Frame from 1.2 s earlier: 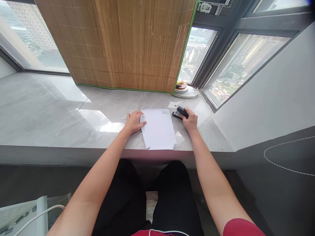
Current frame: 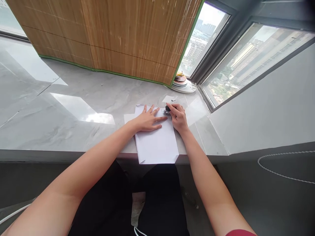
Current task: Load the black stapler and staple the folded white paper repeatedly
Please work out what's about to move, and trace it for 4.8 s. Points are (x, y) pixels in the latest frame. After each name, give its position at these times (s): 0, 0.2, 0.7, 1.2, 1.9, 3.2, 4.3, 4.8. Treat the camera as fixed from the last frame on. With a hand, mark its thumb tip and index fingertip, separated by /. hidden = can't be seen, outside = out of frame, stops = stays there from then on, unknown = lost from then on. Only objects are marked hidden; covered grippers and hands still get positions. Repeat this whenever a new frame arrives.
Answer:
black stapler: (168, 109) (168, 111) (169, 111) (169, 111) (179, 109) (152, 122) (174, 120) (175, 121)
folded white paper: (156, 135) (157, 137) (158, 136) (158, 136) (157, 136) (153, 132) (175, 130) (175, 130)
left hand: (162, 127)/(167, 119) (163, 128)/(168, 119) (163, 127)/(168, 119) (163, 128)/(168, 120) (162, 127)/(165, 116) (113, 110)/(109, 103) (113, 110)/(109, 103) (106, 110)/(103, 102)
right hand: (171, 111)/(165, 104) (171, 111)/(164, 104) (170, 111)/(163, 105) (169, 112)/(161, 106) (180, 111)/(182, 101) (163, 117)/(164, 117) (182, 122)/(182, 117) (198, 123)/(196, 127)

